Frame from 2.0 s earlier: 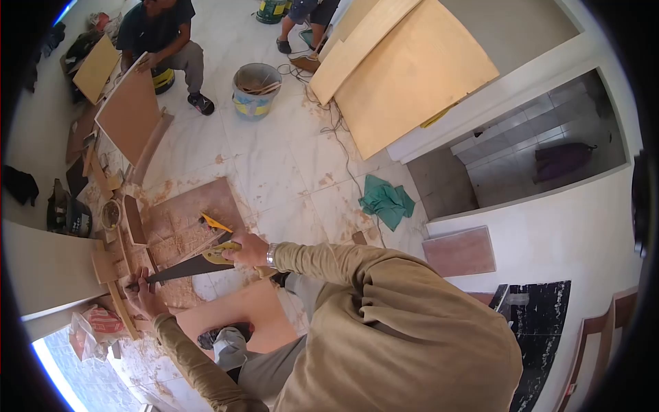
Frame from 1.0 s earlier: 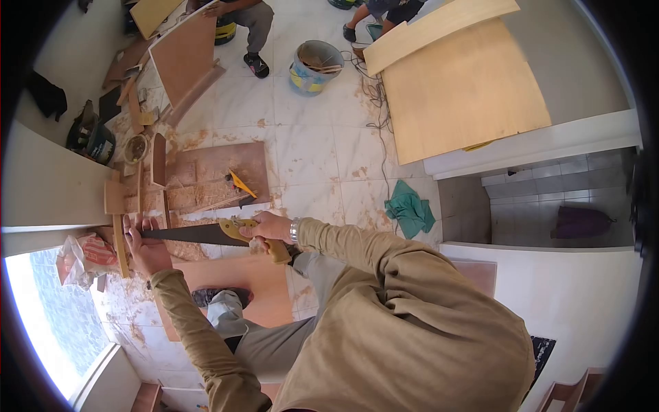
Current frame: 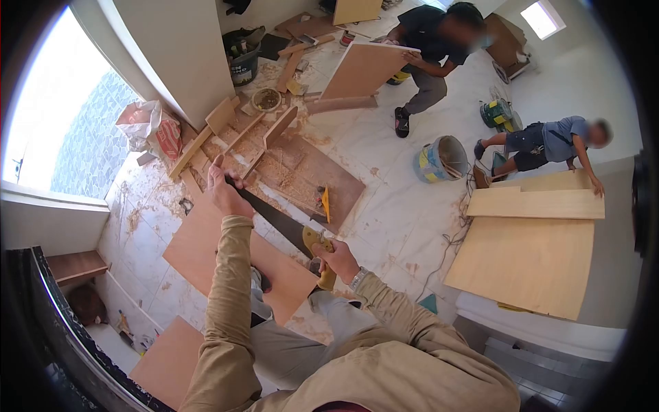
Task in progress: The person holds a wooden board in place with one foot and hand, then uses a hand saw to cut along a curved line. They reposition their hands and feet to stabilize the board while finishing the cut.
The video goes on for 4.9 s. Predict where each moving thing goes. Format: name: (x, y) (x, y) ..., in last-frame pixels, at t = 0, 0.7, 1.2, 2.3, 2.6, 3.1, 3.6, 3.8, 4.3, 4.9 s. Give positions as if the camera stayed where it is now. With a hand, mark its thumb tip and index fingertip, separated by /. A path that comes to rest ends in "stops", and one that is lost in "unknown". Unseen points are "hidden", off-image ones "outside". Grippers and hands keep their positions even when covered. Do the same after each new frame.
hand saw with yellow wooden handle: (291, 231) (284, 220) (320, 210) (344, 210) (350, 217) (349, 223) (352, 224) (351, 216) (351, 206) (352, 208)
left hand: (211, 165)/(222, 157) (200, 159)/(191, 155) (289, 199)/(284, 200) (288, 201)/(289, 201) (293, 207)/(294, 207) (302, 212)/(300, 213) (316, 221)/(313, 216) (325, 212)/(321, 207) (293, 195)/(288, 193) (295, 203)/(290, 204)
right hand: (314, 245)/(317, 251) (311, 238)/(315, 237) (345, 221)/(353, 216) (373, 220)/(383, 216) (379, 224)/(386, 221) (376, 228)/(382, 225) (382, 229)/(388, 227) (378, 222)/(387, 218) (386, 215)/(395, 208) (387, 218)/(396, 209)

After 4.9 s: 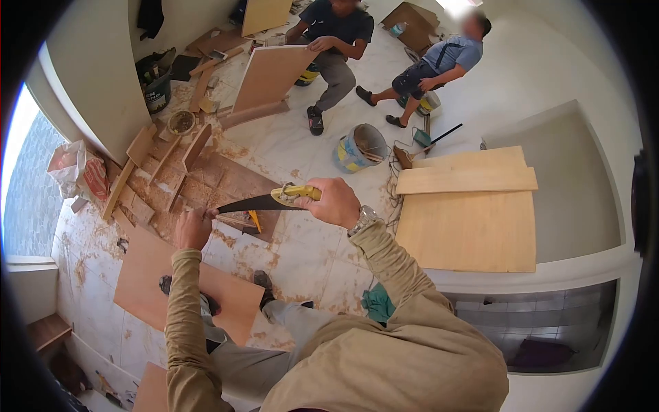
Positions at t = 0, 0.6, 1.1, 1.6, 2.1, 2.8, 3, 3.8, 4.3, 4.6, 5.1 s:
hand saw with yellow wooden handle: (266, 203) (255, 203) (235, 192) (200, 222) (203, 222) (216, 241) (222, 259) (220, 259) (166, 214) (166, 233) (169, 226)
left hand: (213, 212)/(209, 215) (210, 210)/(212, 212) (143, 184)/(145, 180) (143, 191)/(140, 180) (150, 188)/(140, 174) (94, 226)/(91, 220) (121, 204)/(119, 197) (209, 225)/(208, 208) (75, 216)/(88, 193) (94, 204)/(89, 192) (104, 203)/(97, 194)
right hand: (298, 202)/(306, 192) (284, 202)/(296, 197) (266, 201)/(278, 202) (232, 228)/(235, 235) (236, 228)/(240, 234) (239, 252)/(242, 251) (237, 273)/(238, 269) (217, 267)/(216, 254) (202, 218)/(198, 227) (208, 230)/(212, 237) (209, 220)/(215, 227)

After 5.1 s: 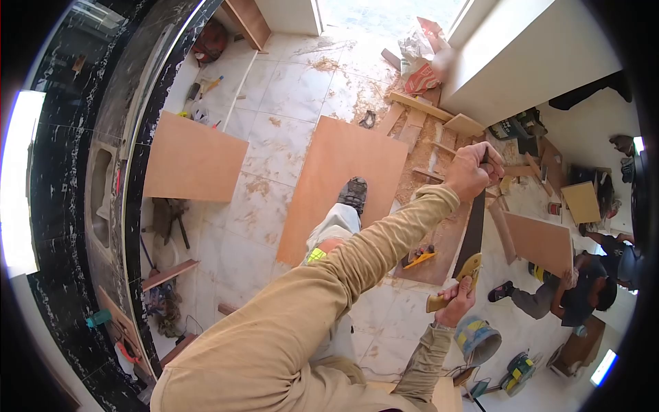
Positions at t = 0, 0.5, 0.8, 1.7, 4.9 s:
hand saw with yellow wooden handle: (471, 245) (463, 234) (429, 223) (414, 189) (406, 183)
left hand: (490, 168)/(500, 161) (416, 133)/(405, 131) (393, 187)/(393, 185) (396, 160)/(402, 147) unknown
right hand: (470, 278)/(461, 280) (453, 267)/(447, 271) (419, 244)/(418, 247) (411, 203)/(405, 208) (406, 197)/(397, 204)

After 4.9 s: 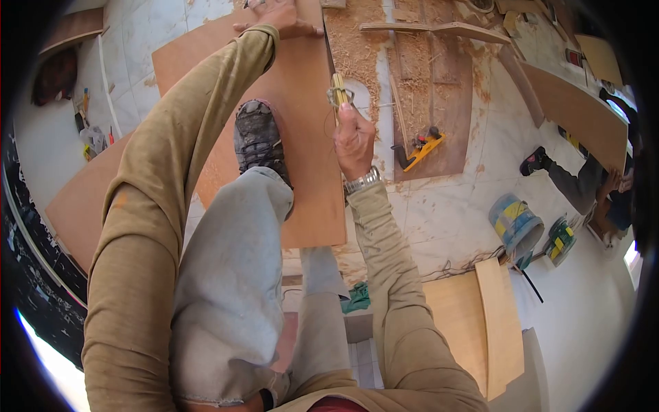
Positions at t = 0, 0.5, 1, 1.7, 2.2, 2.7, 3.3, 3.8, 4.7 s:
hand saw with yellow wooden handle: (335, 72) (333, 63) (335, 83) (333, 72) (332, 60) (332, 56) (339, 103) (339, 55) (334, 86)
right hand: (347, 103)/(335, 122) (342, 93)/(333, 104) (344, 117)/(337, 110) (346, 102)/(341, 125) (343, 91)/(336, 111) (342, 84)/(333, 96) (349, 137)/(343, 121) (349, 81)/(336, 88) (343, 116)/(336, 125)

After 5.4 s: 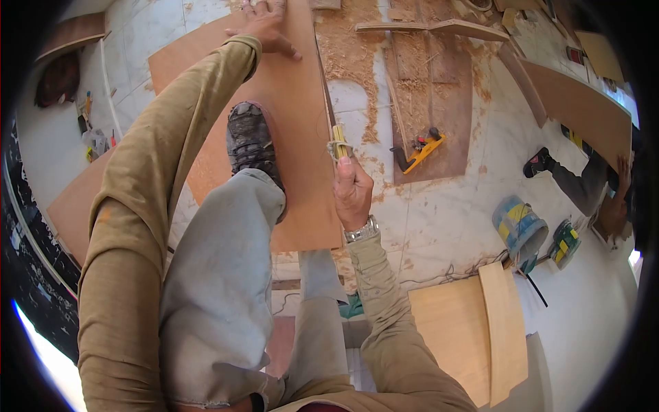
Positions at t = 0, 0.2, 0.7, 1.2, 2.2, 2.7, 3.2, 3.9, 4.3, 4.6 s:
hand saw with yellow wooden handle: (334, 122) (332, 118) (327, 100) (328, 86) (325, 93) (370, 120) (318, 134) (291, 117) (276, 112) (279, 120)
right hand: (342, 156)/(336, 159) (342, 149)/(335, 163) (339, 133)/(333, 154) (337, 122)/(331, 136) (334, 116)/(328, 137) (382, 153)/(365, 166) (321, 196)/(322, 169) (314, 161)/(314, 160) (297, 152)/(309, 146) (299, 155)/(298, 159)

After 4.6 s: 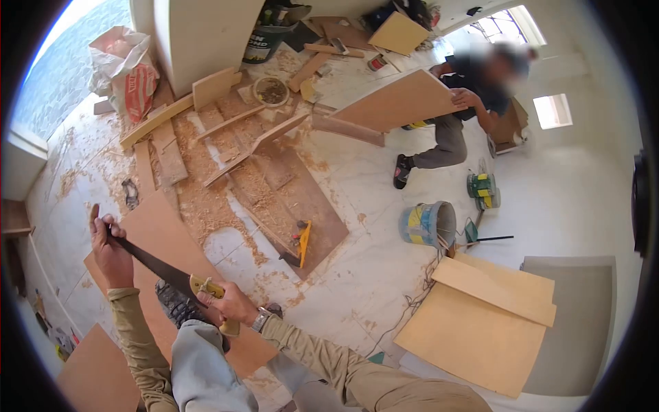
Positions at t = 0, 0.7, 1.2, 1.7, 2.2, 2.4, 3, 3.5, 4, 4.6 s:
hand saw with yellow wooden handle: (179, 280) (163, 272) (176, 271) (205, 253) (207, 249) (198, 246) (172, 228) (210, 277) (220, 274) (211, 263)
left hand: (95, 220)/(98, 204) (81, 229)/(81, 213) (103, 227)/(102, 209) (155, 238)/(154, 241) (157, 225)/(155, 209) (138, 211)/(145, 207) (156, 203)/(162, 196) (146, 244)/(132, 220) (157, 269)/(157, 263) (152, 259)/(155, 259)
right hand: (198, 294)/(202, 297) (189, 288)/(194, 281) (205, 291)/(208, 279) (224, 273)/(232, 266) (226, 265)/(234, 261) (223, 261)/(220, 274) (183, 250)/(173, 253) (239, 294)/(244, 293) (244, 283)/(246, 272) (228, 280)/(231, 267)

